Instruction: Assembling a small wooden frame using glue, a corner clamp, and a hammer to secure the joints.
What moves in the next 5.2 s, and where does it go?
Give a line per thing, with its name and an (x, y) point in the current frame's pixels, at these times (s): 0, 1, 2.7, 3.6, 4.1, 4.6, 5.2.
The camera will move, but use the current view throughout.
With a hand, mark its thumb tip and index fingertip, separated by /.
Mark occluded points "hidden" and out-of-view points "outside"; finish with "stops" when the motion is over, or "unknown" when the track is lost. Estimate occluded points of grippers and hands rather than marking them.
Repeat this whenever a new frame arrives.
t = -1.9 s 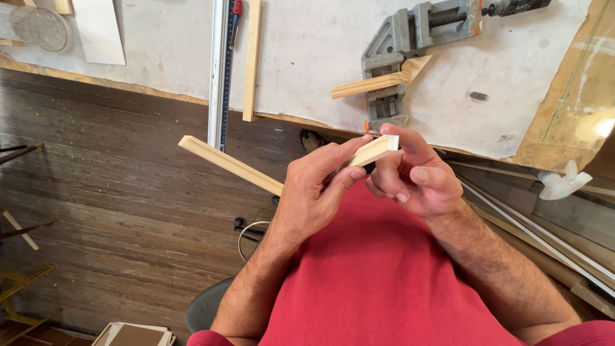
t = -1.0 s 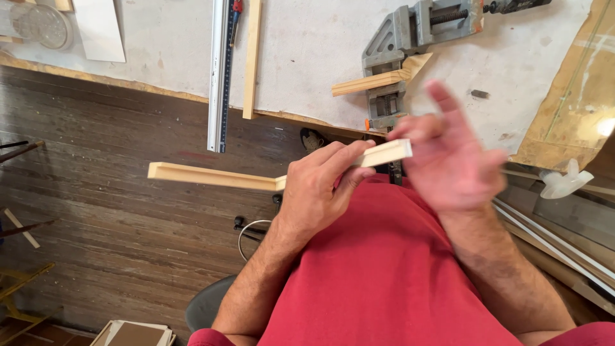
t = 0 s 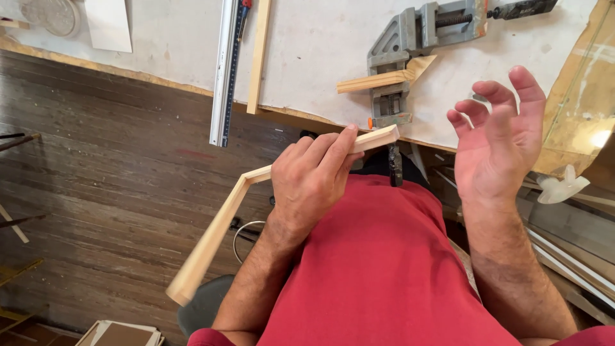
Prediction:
L-shaped wooden frame half with glued tips: (246, 180) (368, 172) (271, 142) (253, 168) (247, 187) (245, 194) (249, 193)
left hand: (359, 146)/(353, 126) (267, 170)/(295, 155) (344, 125)/(345, 98) (355, 152)/(356, 129) (343, 176)/(346, 157) (342, 189)/(345, 171) (348, 190)/(351, 170)
right hand: (494, 109)/(513, 76) (397, 137)/(363, 107) unknown

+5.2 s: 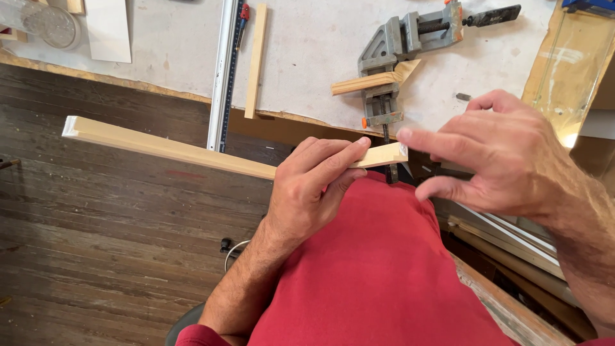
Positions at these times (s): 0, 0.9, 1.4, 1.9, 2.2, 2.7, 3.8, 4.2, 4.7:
L-shaped wooden frame half with glued tips: (265, 172) (263, 166) (259, 175) (264, 179) (261, 179) (259, 175) (262, 163) (259, 161) (274, 159)
left hand: (361, 166)/(365, 142) (358, 160)/(361, 136) (351, 150)/(351, 130) (354, 153)/(354, 132) (352, 149)/(351, 132) (351, 140)/(350, 120) (353, 128)/(350, 107) (345, 118)/(342, 95) (360, 119)/(358, 95)
right hand: (418, 201)/(405, 137) (428, 221)/(408, 158) (408, 199)/(409, 130) (466, 243)/(438, 270) (408, 223)/(401, 144) (385, 190)/(403, 124) (364, 178)/(402, 109) (342, 192)/(364, 129) (359, 126)/(453, 47)

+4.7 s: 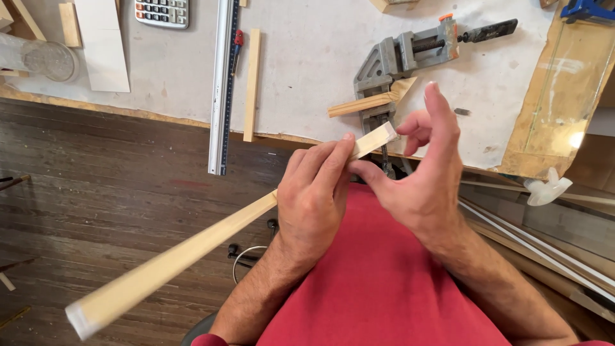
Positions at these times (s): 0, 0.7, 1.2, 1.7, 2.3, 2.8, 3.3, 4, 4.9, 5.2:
L-shaped wooden frame half with glued tips: (267, 202) (275, 200) (269, 202) (277, 196) (282, 176) (294, 173) (292, 179) (282, 187) (277, 191) (274, 197)
left hand: (351, 158)/(347, 136) (352, 154)/(350, 139) (351, 161)/(310, 123) (370, 165)/(331, 118) (381, 179)/(344, 119) (396, 196)/(372, 131) (394, 199)/(369, 137) (387, 185)/(350, 131) (374, 166)/(337, 124) (367, 158)/(338, 123)
right hand: (350, 163)/(439, 91) (357, 168)/(442, 82) (400, 138)/(510, 74) (410, 157)/(484, 116) (509, 133)/(429, 70) (477, 179)/(366, 108) (464, 185)/(374, 112) (416, 215)/(439, 141) (399, 177)/(435, 137) (391, 169)/(422, 124)

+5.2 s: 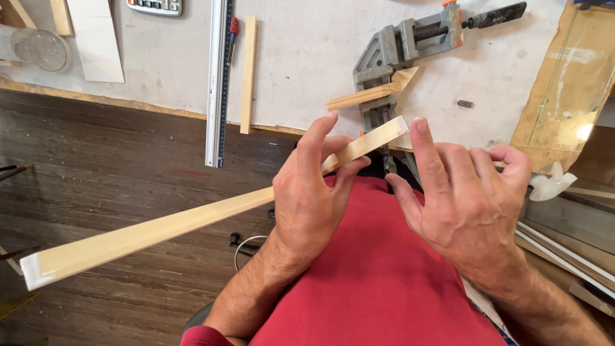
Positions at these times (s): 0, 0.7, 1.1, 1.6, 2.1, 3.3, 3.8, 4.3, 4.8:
L-shaped wooden frame half with glued tips: (265, 195) (263, 195) (270, 186) (277, 175) (273, 190) (298, 149) (286, 108) (292, 107) (290, 110)
left hand: (362, 155)/(331, 120) (360, 158)/(321, 119) (364, 157)/(335, 120) (360, 156)/(360, 146) (352, 152)/(348, 140) (262, 122)/(251, 97) (267, 42)/(268, 33) (278, 47)/(284, 55) (251, 120)/(231, 105)
right hand: (387, 167)/(418, 122) (387, 171)/(420, 139) (445, 102)/(488, 77) (388, 159)/(418, 176) (380, 176)/(384, 176) outside/(474, 1) (438, 145)/(448, 175) (423, 160)/(433, 181) (430, 156)/(433, 180)

